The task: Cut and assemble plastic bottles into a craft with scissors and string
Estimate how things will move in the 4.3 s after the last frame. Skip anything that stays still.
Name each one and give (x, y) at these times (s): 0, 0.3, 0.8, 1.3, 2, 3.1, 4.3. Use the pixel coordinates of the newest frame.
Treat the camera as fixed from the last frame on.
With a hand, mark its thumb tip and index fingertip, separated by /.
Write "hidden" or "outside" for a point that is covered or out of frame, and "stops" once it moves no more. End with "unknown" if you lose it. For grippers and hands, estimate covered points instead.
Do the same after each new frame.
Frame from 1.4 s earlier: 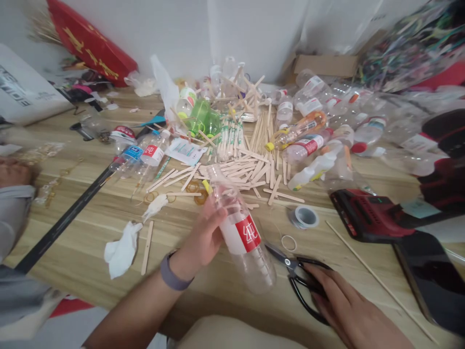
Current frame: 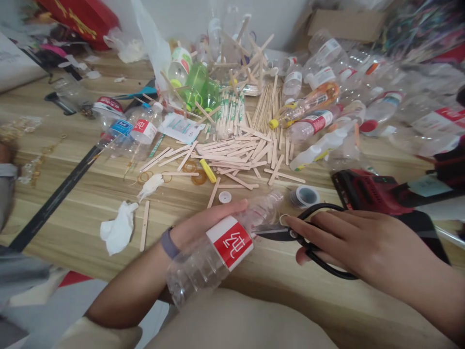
clear plastic bottle with red and white label: (222, 249) (222, 247) (223, 241) (223, 243) (222, 249) (224, 242) (228, 214)
black scissors: (305, 238) (304, 242) (304, 251) (299, 247) (302, 247) (293, 257) (292, 248)
left hand: (249, 203)/(262, 214) (247, 202)/(260, 212) (241, 195)/(256, 204) (245, 196)/(258, 210) (250, 206)/(260, 219) (246, 200)/(253, 218) (220, 171)/(240, 181)
right hand: (318, 239)/(289, 223) (303, 248)/(286, 227) (296, 254)/(281, 230) (289, 256)/(285, 229) (298, 255)/(286, 236) (280, 265)/(283, 240) (282, 249)/(284, 229)

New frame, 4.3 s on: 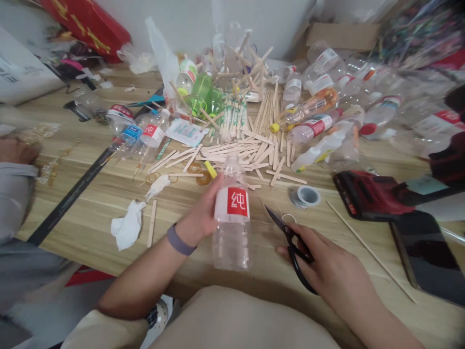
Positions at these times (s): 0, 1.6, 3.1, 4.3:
clear plastic bottle with red and white label: (232, 211) (209, 181) (237, 213) (231, 207)
black scissors: (294, 244) (286, 254) (270, 200) (328, 221)
left hand: (224, 171)/(243, 180) (188, 162)/(214, 155) (227, 181)/(259, 198) (215, 181)/(247, 182)

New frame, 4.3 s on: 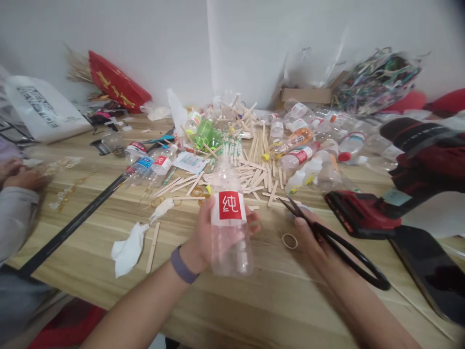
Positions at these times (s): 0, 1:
black scissors: (320, 233) (297, 274)
left hand: (216, 194)/(243, 197) (215, 192)/(233, 197)
right hand: (297, 220)/(290, 209) (264, 258)/(259, 265)

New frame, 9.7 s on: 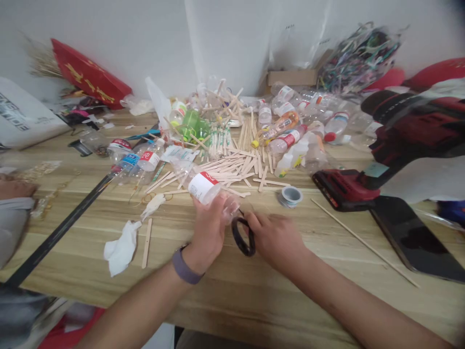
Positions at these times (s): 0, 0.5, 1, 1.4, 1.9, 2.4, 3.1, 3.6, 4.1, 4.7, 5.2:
clear plastic bottle with red and white label: (207, 191) (212, 188) (211, 189) (209, 189) (205, 191) (205, 192) (214, 183) (212, 188) stops
black scissors: (246, 234) (268, 254) (270, 254) (255, 240) (244, 241) (260, 224) (266, 240) (257, 247) (235, 240) (260, 234) (261, 253)
left hand: (227, 191)/(209, 188) (224, 189)/(228, 192) unknown
right hand: (240, 224)/(242, 230) (243, 212)/(230, 235) (244, 212)/(232, 236) (250, 223)/(245, 224) (254, 221)/(246, 215) (242, 218)/(242, 231) (238, 219)/(245, 247) (232, 219)/(229, 243) (237, 230)/(233, 229) (232, 222)/(230, 237) (238, 212)/(225, 233)

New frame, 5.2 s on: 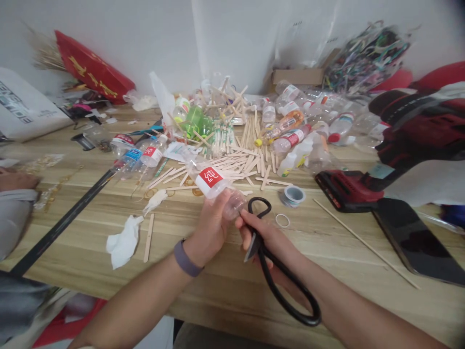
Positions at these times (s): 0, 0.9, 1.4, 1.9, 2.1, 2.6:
clear plastic bottle with red and white label: (214, 185) (212, 184) (212, 182) (213, 184) (213, 184) (210, 176)
black scissors: (264, 250) (250, 224) (263, 248) (234, 231) (237, 233) (270, 228)
left hand: (233, 187)/(240, 198) (229, 185)/(231, 192) (227, 185)/(240, 198) unknown
right hand: (242, 209)/(227, 229) (240, 219)/(233, 223) (238, 205)/(227, 225) (251, 219)/(244, 224) (256, 212)/(248, 216) (244, 201)/(244, 225)

